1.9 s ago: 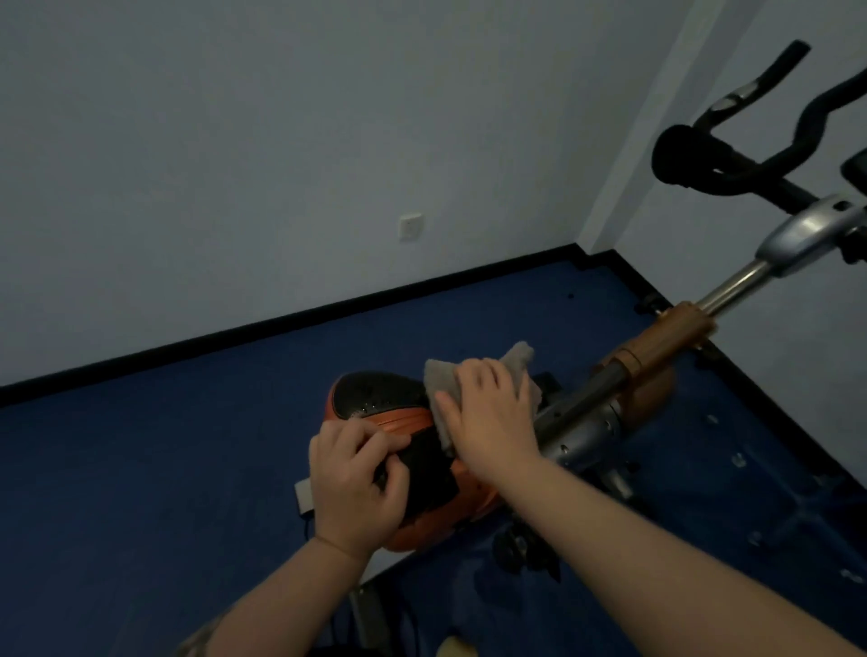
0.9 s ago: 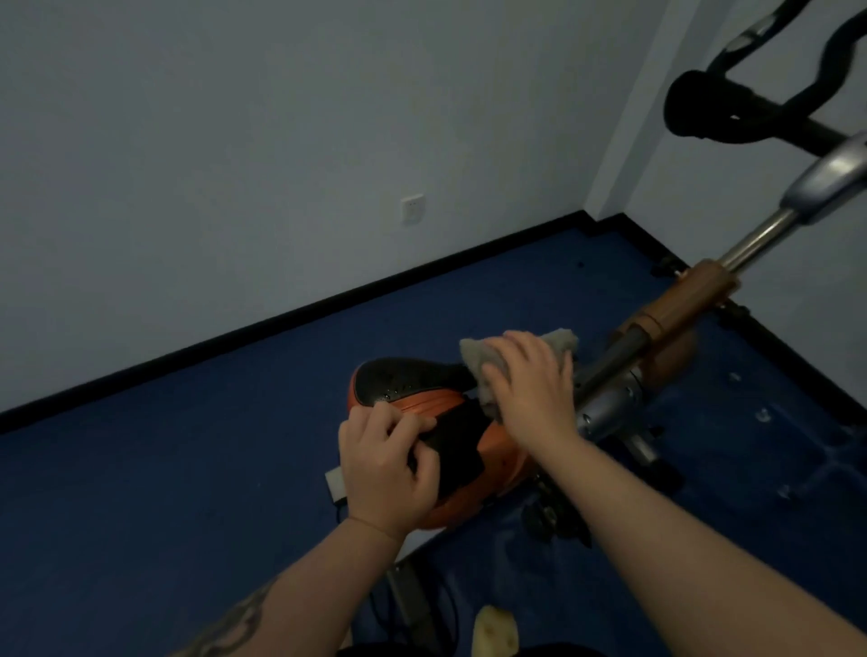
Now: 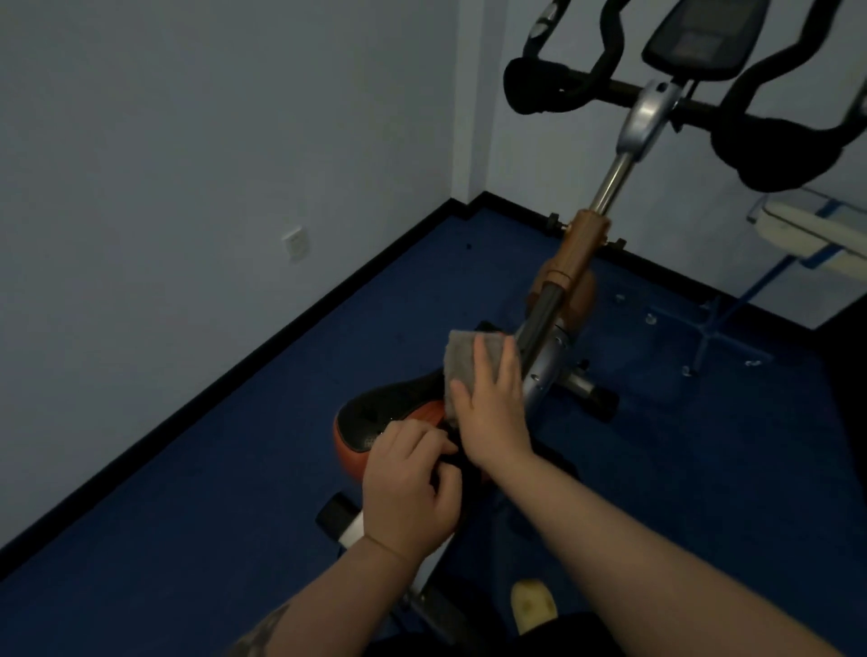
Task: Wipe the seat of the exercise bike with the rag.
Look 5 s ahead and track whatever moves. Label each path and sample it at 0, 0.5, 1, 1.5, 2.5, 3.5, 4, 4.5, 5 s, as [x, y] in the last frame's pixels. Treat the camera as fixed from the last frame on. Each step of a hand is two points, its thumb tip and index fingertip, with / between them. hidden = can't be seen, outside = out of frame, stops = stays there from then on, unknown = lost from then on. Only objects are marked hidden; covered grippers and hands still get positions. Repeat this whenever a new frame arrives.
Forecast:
gray cloth rag: [477, 366] [456, 397] [461, 392] [456, 453] [461, 350] [401, 373] [376, 405] [359, 437] [346, 438]
left hand: [437, 456]/[449, 454] [392, 490]/[407, 465] [362, 480]/[382, 469] [401, 459]/[422, 449] [424, 408]/[436, 411] [346, 462]/[340, 450] [382, 460]/[340, 447] [429, 465]/[422, 499] [428, 464]/[423, 481]
right hand: [458, 376]/[481, 333] [435, 400]/[485, 359] [440, 390]/[500, 367] [444, 465]/[486, 421] [455, 363]/[435, 356] [402, 369]/[393, 373] [370, 409]/[340, 396] [341, 463]/[334, 463] [348, 508]/[358, 492]

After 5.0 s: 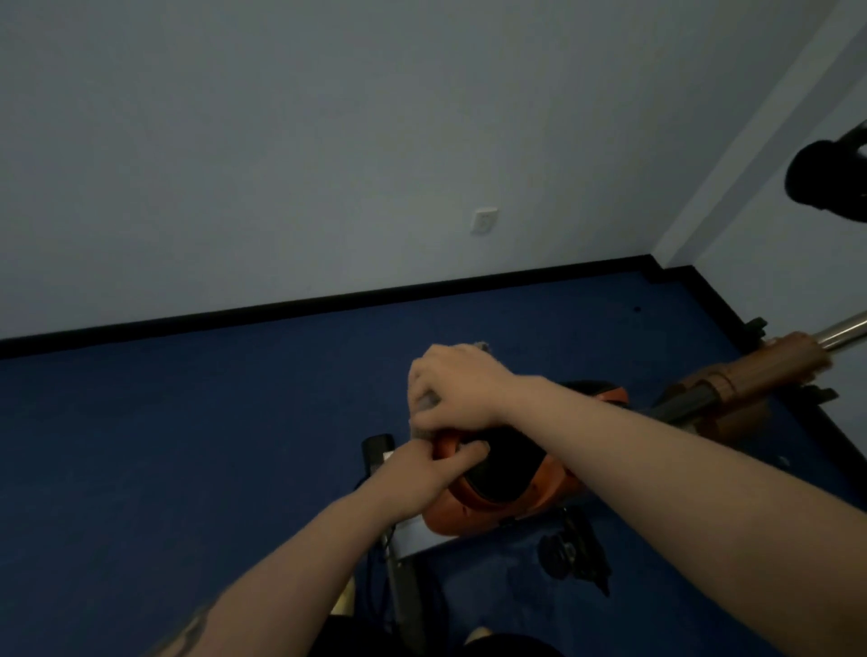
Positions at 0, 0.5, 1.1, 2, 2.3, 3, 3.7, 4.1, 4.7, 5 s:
gray cloth rag: [440, 379] [452, 361] [454, 362] [530, 379] [557, 413] [535, 417] [542, 409] [577, 383] [499, 369] [515, 383]
left hand: [489, 444]/[474, 457] [490, 443]/[473, 448] [491, 450]/[457, 366] [456, 389]/[479, 366] [455, 386]/[477, 367] [506, 364]/[520, 368] [505, 356]/[514, 365] [489, 347]/[495, 355] [442, 384]/[435, 354] [466, 413]/[431, 369]
right hand: [409, 429]/[423, 425] [437, 344]/[432, 356] [441, 355]/[438, 345] [491, 383]/[515, 360] [520, 400]/[559, 394] [512, 409]/[574, 415] [511, 406]/[576, 401] [540, 376]/[556, 364] [488, 382]/[481, 349] [488, 419]/[463, 385]

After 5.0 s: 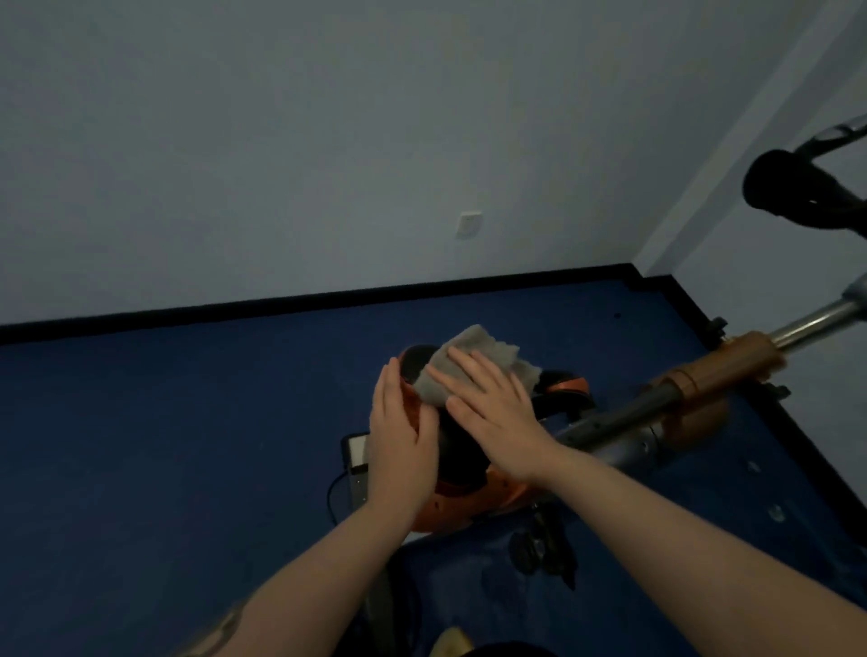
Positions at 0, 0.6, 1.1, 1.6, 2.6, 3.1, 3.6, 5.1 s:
gray cloth rag: [474, 366] [398, 369] [391, 357] [428, 347] [530, 366] [570, 369] [566, 372] [474, 403]
left hand: [428, 396]/[396, 353] [473, 430]/[436, 402] [469, 439]/[453, 406] [474, 441]/[398, 346] [471, 346]/[473, 355] [485, 347]/[479, 360] [483, 342]/[486, 356] [474, 339]/[478, 354]
right hand: [447, 399]/[424, 368] [384, 362]/[382, 361] [374, 346]/[386, 360] [424, 341]/[427, 339] [512, 355]/[516, 367] [569, 354]/[567, 369] [558, 361]/[602, 367] [453, 395]/[525, 398]

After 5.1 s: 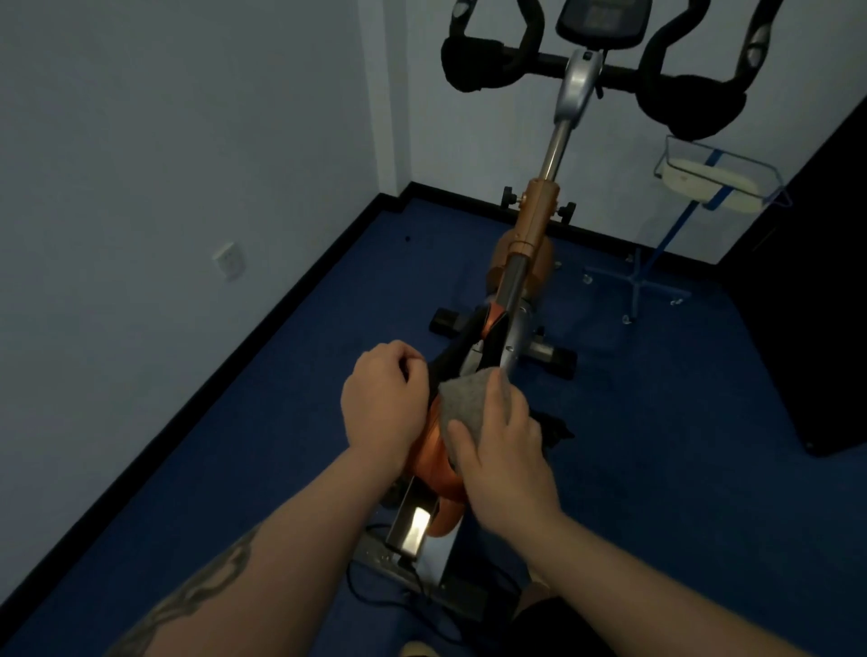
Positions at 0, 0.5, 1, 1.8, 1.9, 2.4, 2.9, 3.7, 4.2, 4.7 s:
gray cloth rag: [470, 401] [469, 385] [482, 347] [483, 370] [486, 363] [476, 366] [475, 313] [427, 352] [455, 359] [468, 401]
left hand: [409, 354]/[423, 363] [410, 355]/[423, 363] [408, 357]/[422, 366] [409, 356]/[421, 365] [410, 359]/[421, 366] [399, 356]/[412, 364] [402, 379]/[413, 370] [408, 420]/[371, 400] [394, 407]/[384, 392] [422, 368]/[433, 360]
right hand: [453, 414]/[496, 358] [449, 394]/[499, 348] [473, 360]/[517, 331] [473, 373]/[504, 349] [477, 369]/[505, 350] [463, 378]/[504, 341] [471, 310]/[476, 299] [431, 347]/[421, 343] [434, 387]/[435, 335] [452, 425]/[489, 373]

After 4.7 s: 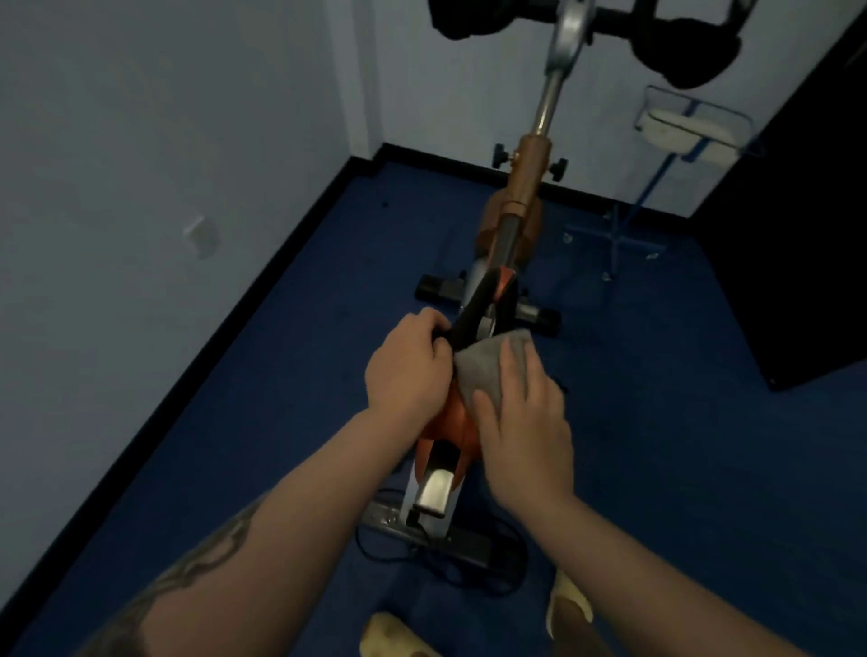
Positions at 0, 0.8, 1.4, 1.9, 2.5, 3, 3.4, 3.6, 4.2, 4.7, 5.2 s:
gray cloth rag: [490, 364] [500, 366] [497, 371] [491, 361] [506, 344] [499, 379] [494, 351] [490, 344] [493, 335] [490, 359] [496, 376]
left hand: [440, 335]/[448, 327] [429, 332]/[444, 322] [420, 334]/[445, 326] [422, 337]/[449, 328] [433, 339]/[449, 329] [437, 340]/[450, 329] [436, 339]/[449, 332] [436, 339]/[450, 331] [437, 350]/[448, 335] stops
right hand: [478, 389]/[508, 336] [485, 381]/[518, 344] [477, 394]/[510, 354] [476, 375]/[511, 337] [509, 345]/[517, 344] [474, 404]/[504, 360] [484, 368]/[513, 332] [491, 355]/[516, 321] [492, 343]/[521, 320] [474, 382]/[511, 341] [466, 404]/[504, 358]

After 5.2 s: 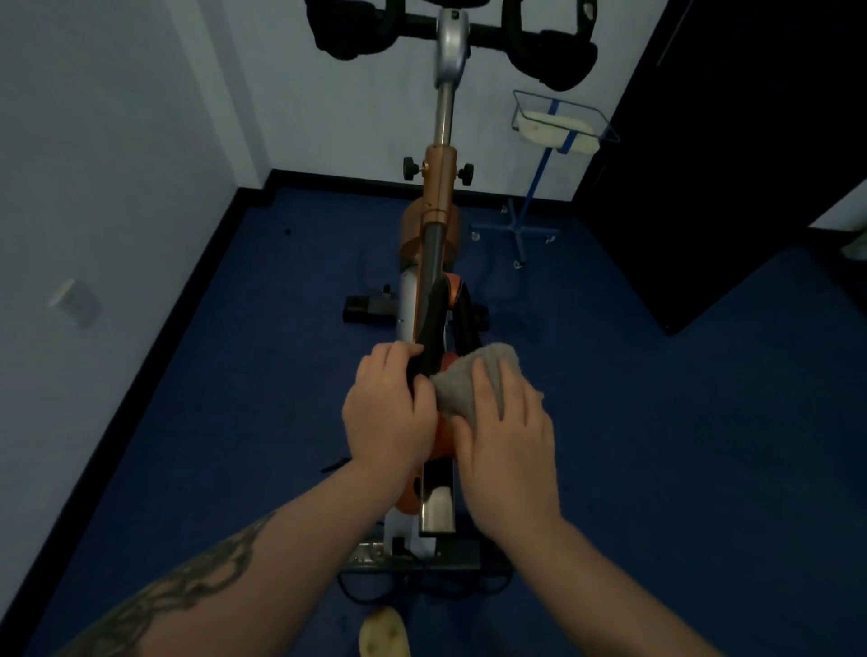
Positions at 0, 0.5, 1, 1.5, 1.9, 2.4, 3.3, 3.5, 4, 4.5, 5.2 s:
gray cloth rag: [477, 381] [465, 381] [416, 364] [382, 368] [397, 360] [463, 376] [468, 365] [456, 310] [442, 283] [411, 330] [406, 344]
left hand: [416, 375]/[423, 353] [366, 370]/[391, 356] [461, 460]/[391, 369] [456, 455]/[403, 385] [432, 456]/[382, 386] [396, 369]/[413, 384] [406, 344]/[416, 333] [406, 343]/[416, 330] [387, 344]/[405, 345] [380, 390]/[382, 373] [363, 391]/[384, 381]
right hand: [455, 416]/[479, 362] [432, 408]/[435, 359] [381, 384]/[373, 373] [348, 378]/[377, 385] [354, 375]/[389, 366] [437, 393]/[435, 353] [463, 370]/[486, 336] [457, 312]/[472, 321] [442, 279]/[458, 273] [388, 334]/[390, 336] [407, 347]/[381, 343]

